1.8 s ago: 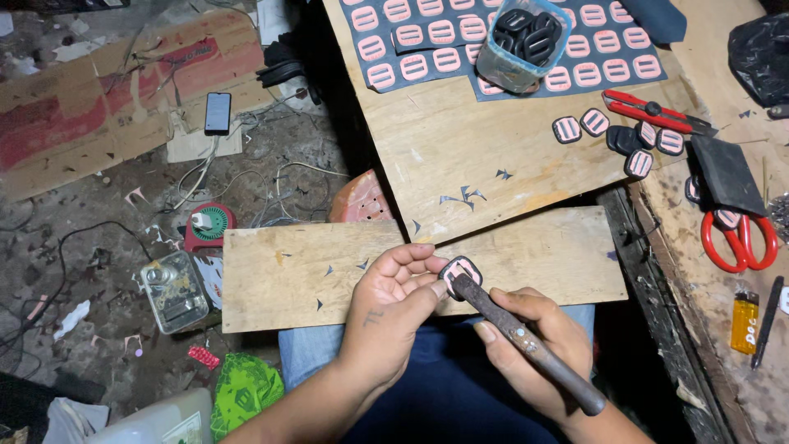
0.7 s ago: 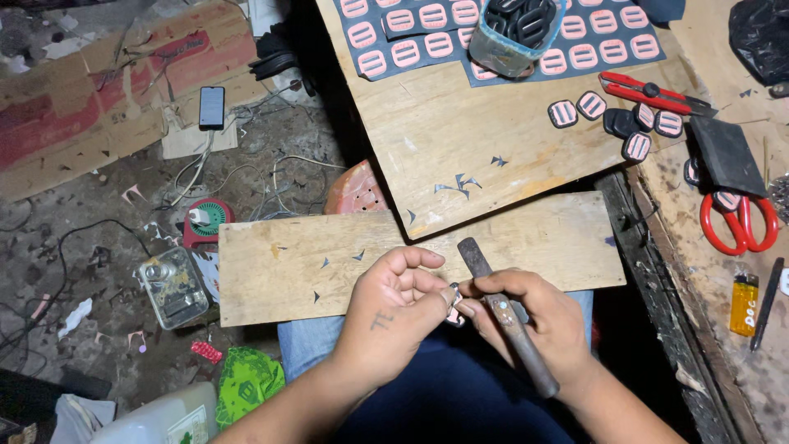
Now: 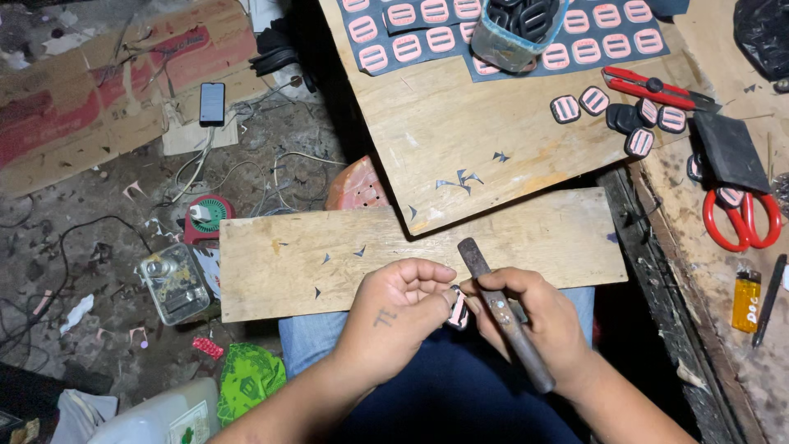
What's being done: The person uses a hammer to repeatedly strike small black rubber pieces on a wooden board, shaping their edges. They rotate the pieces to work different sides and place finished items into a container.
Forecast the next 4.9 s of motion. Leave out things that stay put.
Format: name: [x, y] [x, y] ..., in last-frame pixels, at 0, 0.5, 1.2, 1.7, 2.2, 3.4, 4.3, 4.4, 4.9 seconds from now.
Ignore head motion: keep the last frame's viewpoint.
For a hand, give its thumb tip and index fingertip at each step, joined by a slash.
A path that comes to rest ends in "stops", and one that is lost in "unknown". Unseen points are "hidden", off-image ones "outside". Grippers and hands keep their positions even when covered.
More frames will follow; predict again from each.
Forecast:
hammer with wooden handle: [504, 314] [487, 319] [478, 326] [490, 321] [499, 293] [438, 270] [505, 286] [508, 285] [512, 290]
black and pink buckle: [457, 308] [455, 307] [451, 311] [459, 312] [423, 280] [417, 277] [421, 264] [424, 264] [430, 265]
left hand: [450, 302]/[454, 282] [452, 306]/[456, 290] [461, 325]/[461, 306] [451, 319]/[453, 309] [415, 276]/[421, 275] [412, 292]/[409, 288] [405, 265]/[408, 262] [407, 266]/[410, 263] [415, 270]/[414, 267]
right hand: [475, 312]/[493, 279] [467, 322]/[478, 298] [457, 325]/[483, 300] [466, 318]/[497, 294] [498, 310]/[505, 293] [463, 300]/[448, 259] [493, 296]/[495, 262] [493, 296]/[494, 261] [489, 293]/[492, 267]

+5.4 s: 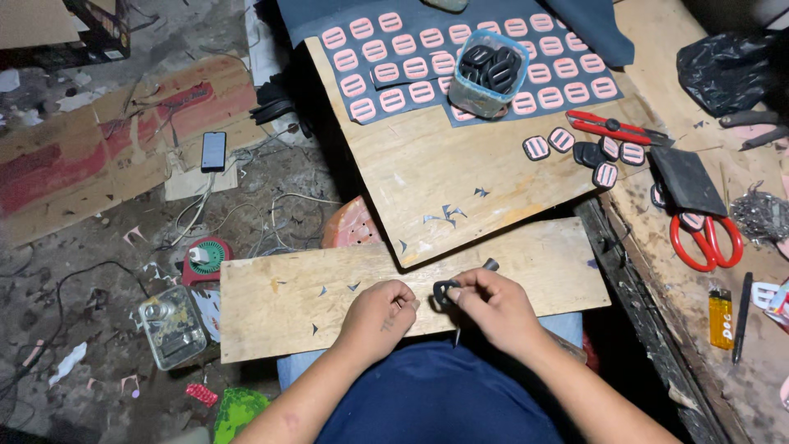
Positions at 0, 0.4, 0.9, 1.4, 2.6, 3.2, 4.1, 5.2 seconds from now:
hammer with wooden handle: [491, 266] [491, 266] [491, 266] [491, 266] [491, 266] [491, 266] [491, 266] [525, 305]
black and pink buckle: [446, 294] [497, 129] hidden hidden hidden hidden hidden hidden
black and pink buckle: [536, 148] [534, 147] [532, 146] [520, 167] [436, 314] [436, 302] [429, 307] [424, 283]
left hand: [412, 308]/[411, 305] [425, 296]/[409, 296] [425, 294]/[409, 294] [427, 289]/[410, 296] [438, 327]/[449, 303] [427, 307]/[427, 291] [432, 311]/[430, 296] [410, 289]/[413, 283]
right hand: [454, 294]/[452, 290] [503, 125]/[502, 118] [529, 130]/[548, 122] [509, 168]/[518, 162] [450, 315]/[450, 300] [454, 302]/[449, 290] [452, 310]/[441, 302] [503, 323]/[510, 292]

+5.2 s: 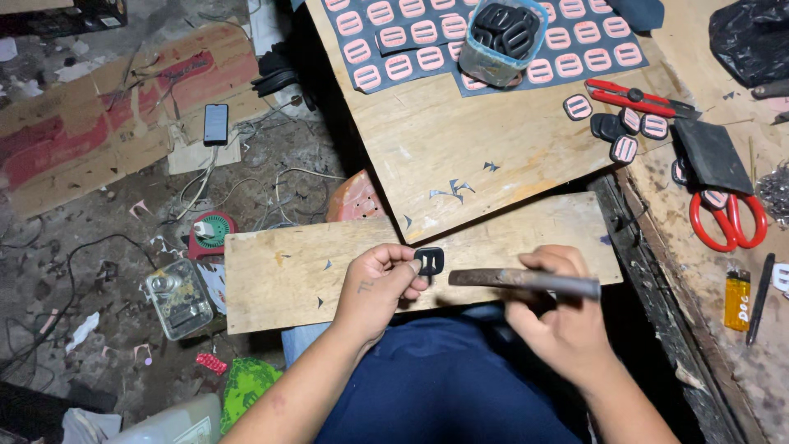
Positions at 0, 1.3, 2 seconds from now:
hammer with wooden handle: [533, 284] [506, 332] [454, 269]
black and pink buckle: [429, 260] [431, 283] [418, 277]
left hand: [414, 265]/[418, 259] [419, 289]/[420, 281] [413, 292]/[413, 265]
right hand: [509, 301]/[517, 270] [461, 317]/[486, 317] [453, 296]/[446, 262]

